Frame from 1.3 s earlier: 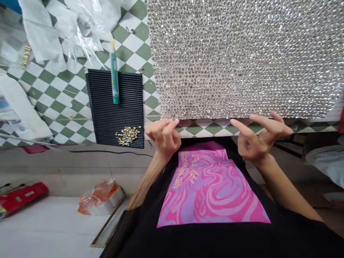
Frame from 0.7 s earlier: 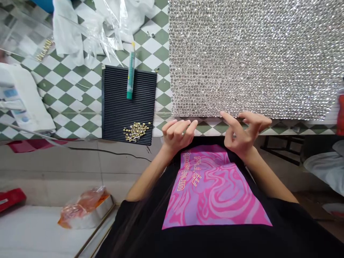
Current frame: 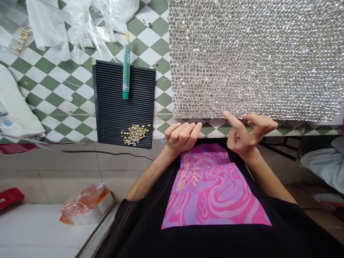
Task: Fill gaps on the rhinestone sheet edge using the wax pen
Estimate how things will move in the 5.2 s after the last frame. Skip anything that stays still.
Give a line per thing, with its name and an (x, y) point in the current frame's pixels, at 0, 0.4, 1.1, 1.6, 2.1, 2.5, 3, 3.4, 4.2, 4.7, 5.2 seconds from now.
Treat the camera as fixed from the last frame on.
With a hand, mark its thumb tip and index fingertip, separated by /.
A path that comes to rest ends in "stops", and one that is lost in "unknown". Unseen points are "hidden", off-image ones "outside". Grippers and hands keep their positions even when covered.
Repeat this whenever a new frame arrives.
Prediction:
left hand: (196, 129)/(202, 127) (196, 129)/(200, 125) (195, 131)/(200, 125) (178, 124)/(186, 117) (170, 121)/(176, 106) (182, 114)/(187, 93) (180, 108)/(182, 84) (181, 107)/(182, 80) (177, 85)/(178, 82) (159, 78)/(161, 78) (147, 101)/(149, 102)
right hand: (235, 127)/(225, 112) (237, 127)/(227, 112) (221, 120)/(210, 105) (227, 118)/(213, 103) (230, 118)/(215, 104) (231, 120)/(218, 107) (231, 119)/(220, 108) (231, 123)/(219, 110) (231, 125)/(221, 114) (230, 123)/(220, 112) (231, 124)/(219, 111)

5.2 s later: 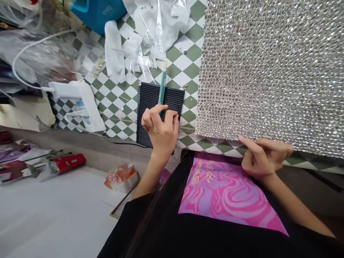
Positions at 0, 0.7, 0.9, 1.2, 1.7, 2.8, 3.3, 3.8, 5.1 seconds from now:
green wax pen with yellow tip: (162, 89) (162, 89) (162, 89) (162, 89) (163, 84) (160, 75) outside outside outside
left hand: (175, 115)/(176, 115) (175, 114)/(176, 114) (177, 113)/(175, 110) (180, 110)/(186, 106) (176, 103)/(180, 88) (164, 87)/(162, 72) (319, 159)/(336, 153) (262, 155)/(283, 159) (248, 151)/(251, 145)
right hand: (252, 148)/(241, 136) (269, 142)/(262, 137) (287, 134)/(291, 132) (314, 121)/(309, 107) (338, 108)/outside outside (311, 159)/(321, 160) (336, 144)/(343, 133) outside

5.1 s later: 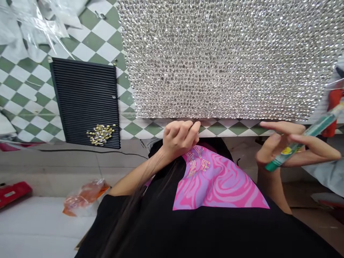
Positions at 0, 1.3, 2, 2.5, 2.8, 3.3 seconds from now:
green wax pen with yellow tip: (304, 138) (290, 133) (300, 132) outside (307, 113) (174, 96)
left hand: (195, 131)/(200, 124) (238, 136)/(250, 128) (239, 135)/(248, 128) (241, 138)/(251, 132) (198, 138)/(205, 137) (65, 139)/(65, 140)
right hand: (272, 131)/(278, 134) (265, 132)/(269, 132) (278, 132)/(278, 135) outside (271, 98)/(279, 73) (163, 90)/(160, 80)

